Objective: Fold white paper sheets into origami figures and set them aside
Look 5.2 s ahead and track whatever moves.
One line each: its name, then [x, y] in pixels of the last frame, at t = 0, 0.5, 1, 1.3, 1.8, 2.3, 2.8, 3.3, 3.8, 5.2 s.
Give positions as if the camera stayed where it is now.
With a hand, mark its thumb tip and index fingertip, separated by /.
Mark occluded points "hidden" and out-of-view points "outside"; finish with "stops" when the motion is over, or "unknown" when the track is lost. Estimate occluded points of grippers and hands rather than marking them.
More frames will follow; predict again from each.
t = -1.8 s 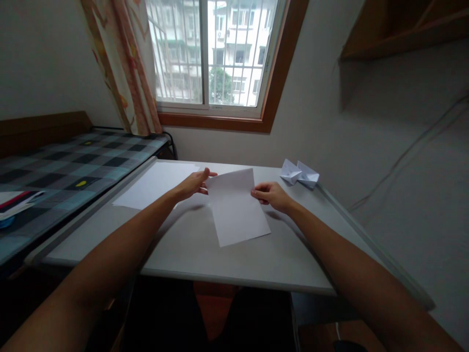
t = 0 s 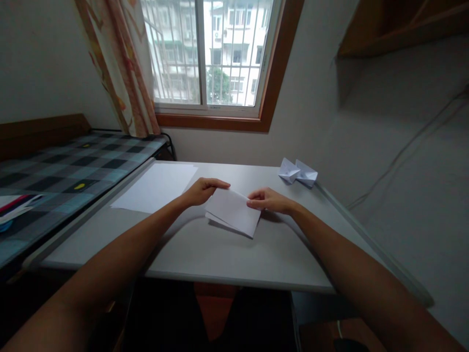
white paper sheet: [233, 210] [232, 180] [235, 195] [232, 195] [234, 202] [234, 203] [234, 202] [232, 199] [233, 197] [238, 178]
left hand: [222, 188]/[229, 185] [227, 177]/[228, 187] [230, 195]/[228, 195] [232, 186]/[232, 189] [234, 192]/[234, 197] [234, 194]/[231, 199] [233, 194]/[227, 202] [230, 191]/[226, 198] [230, 188]/[225, 196] [234, 190]/[229, 202]
right hand: [248, 205]/[248, 208] [245, 185]/[243, 187] [243, 191]/[241, 193] [240, 192]/[238, 193] [247, 183]/[247, 189] [251, 179]/[249, 189] [248, 182]/[245, 178] [246, 186]/[245, 197] [243, 190]/[245, 198] [242, 191]/[242, 201]

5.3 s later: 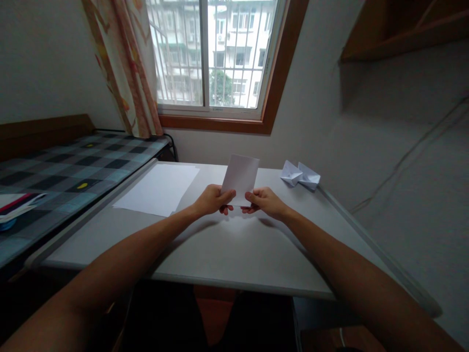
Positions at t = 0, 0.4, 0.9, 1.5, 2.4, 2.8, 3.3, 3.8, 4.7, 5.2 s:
white paper sheet: [240, 181] [239, 179] [236, 177] [230, 174] [240, 191] [240, 211] [248, 225] [253, 225] [243, 214] [240, 204]
left hand: [235, 192]/[230, 205] [235, 191]/[229, 203] [235, 188]/[230, 200] [231, 184]/[228, 196] [230, 184]/[229, 197] [227, 195]/[225, 201] [236, 207]/[234, 212] [237, 206]/[232, 212] [227, 199]/[225, 203] [220, 191]/[217, 196]
right hand: [244, 194]/[244, 203] [243, 197]/[244, 206] [244, 196]/[243, 207] [251, 188]/[247, 200] [259, 185]/[257, 185] [254, 192]/[250, 192] [243, 207]/[240, 210] [243, 207]/[241, 210] [259, 202]/[260, 205] [263, 194]/[264, 198]

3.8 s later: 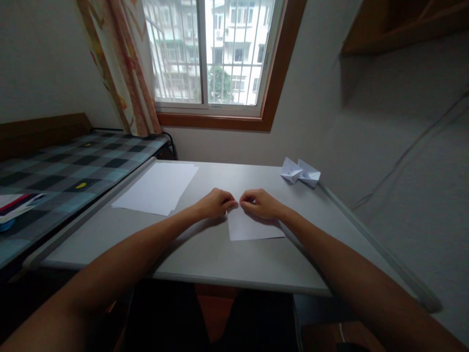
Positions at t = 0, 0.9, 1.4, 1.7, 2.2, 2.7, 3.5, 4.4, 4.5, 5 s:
white paper sheet: [254, 223] [244, 212] [240, 201] [238, 190] [243, 202] [242, 201] [242, 188] [238, 188] [234, 184] [225, 179]
left hand: [237, 204]/[232, 210] [227, 197]/[224, 201] [220, 189]/[217, 194] [217, 182]/[213, 187] [223, 190]/[216, 195] [222, 189]/[214, 195] [227, 192]/[224, 196] [219, 180]/[214, 187] [217, 179]/[213, 186] [212, 176]/[212, 182]
right hand: [243, 204]/[241, 208] [259, 199]/[261, 202] [263, 192]/[265, 195] [263, 186]/[259, 188] [265, 189]/[258, 179] [264, 192]/[257, 185] [259, 182]/[261, 185] [257, 185]/[259, 175] [257, 182]/[258, 174] [241, 205]/[234, 197]

